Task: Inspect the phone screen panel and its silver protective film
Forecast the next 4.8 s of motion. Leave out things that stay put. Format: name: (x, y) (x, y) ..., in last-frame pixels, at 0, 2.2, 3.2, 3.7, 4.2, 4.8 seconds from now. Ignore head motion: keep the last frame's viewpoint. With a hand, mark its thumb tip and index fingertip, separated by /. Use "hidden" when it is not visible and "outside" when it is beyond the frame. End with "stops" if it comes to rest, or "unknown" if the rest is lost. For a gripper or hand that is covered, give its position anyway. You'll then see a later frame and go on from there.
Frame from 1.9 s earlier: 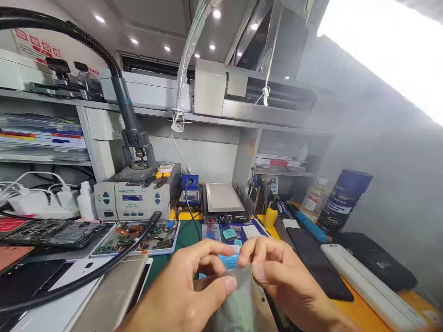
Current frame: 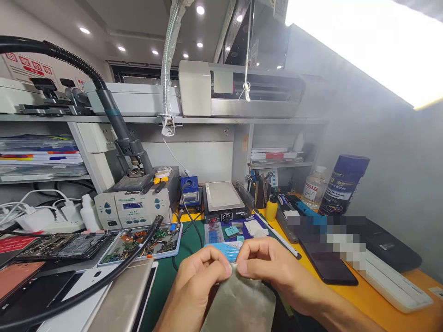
phone screen panel with silver film front and copper back: (240, 309) (243, 291) (244, 295) (246, 294) (231, 281) (242, 280)
right hand: (242, 270)/(242, 277) (254, 265)/(238, 240) (260, 274)/(242, 265) (260, 275)/(241, 273) (238, 270)/(230, 265) (239, 254)/(257, 269)

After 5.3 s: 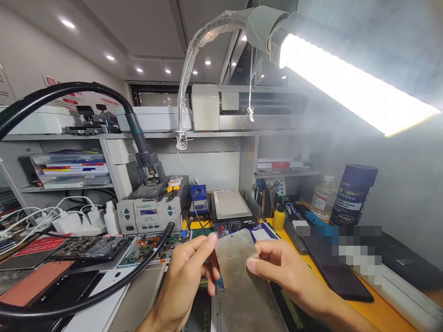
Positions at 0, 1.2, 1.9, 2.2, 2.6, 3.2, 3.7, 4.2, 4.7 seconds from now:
phone screen panel with silver film front and copper back: (245, 286) (243, 289) (239, 285) (243, 259) (226, 231) (233, 224) (235, 227) stops
left hand: (217, 235)/(223, 263) (215, 236)/(225, 248) (215, 236)/(226, 252) (233, 255)/(235, 255) (215, 236)/(215, 230) (227, 249)/(227, 247) (233, 253)/(233, 263) (233, 251)/(239, 250) (233, 253)/(239, 253)
right hand: (247, 262)/(258, 278) (247, 250)/(267, 278) (248, 259)/(253, 283) (252, 242)/(243, 247) (253, 233)/(253, 247) (248, 242)/(243, 244) (248, 246)/(243, 235) (250, 246)/(246, 238) (250, 242)/(248, 241)

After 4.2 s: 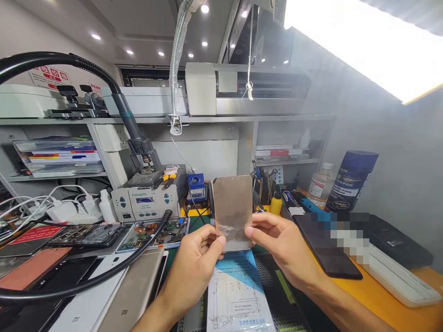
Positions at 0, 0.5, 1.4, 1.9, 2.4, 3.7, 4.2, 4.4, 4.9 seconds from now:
phone screen panel with silver film front and copper back: (233, 213) (234, 214) (233, 214) (232, 215) (236, 221) (196, 232) (226, 241) (233, 236) (225, 231)
left hand: (230, 236)/(236, 234) (229, 237)/(236, 237) (228, 234)/(227, 251) (230, 236)/(234, 240) (231, 240)/(235, 242) (214, 245)/(211, 255) (225, 230)/(244, 264) (222, 230)/(250, 261) (216, 224)/(243, 236)
right hand: (247, 230)/(243, 223) (247, 227)/(245, 226) (247, 226)/(246, 228) (245, 227)/(244, 228) (244, 242)/(239, 239) (239, 245)/(248, 259) (240, 257)/(231, 255) (244, 246)/(234, 244) (226, 234)/(229, 252)

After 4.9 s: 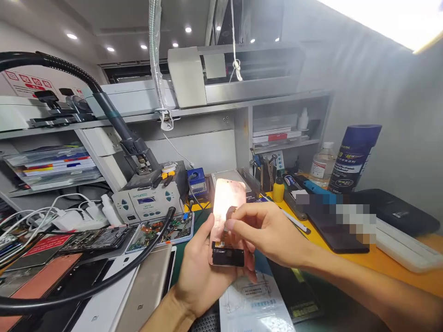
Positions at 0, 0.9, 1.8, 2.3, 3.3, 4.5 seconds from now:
phone screen panel with silver film front and copper back: (228, 221) (236, 233) (237, 231) (236, 228) (226, 222) (225, 221)
left hand: (218, 215)/(246, 224) (226, 225)/(260, 240) (240, 243)/(250, 227) (246, 243)/(252, 230) (229, 241)/(229, 224) (231, 235)/(234, 230)
right hand: (228, 224)/(233, 241) (233, 226)/(240, 241) (248, 234)/(231, 236) (254, 232)/(238, 227) (252, 255)/(244, 252) (251, 263)/(235, 255)

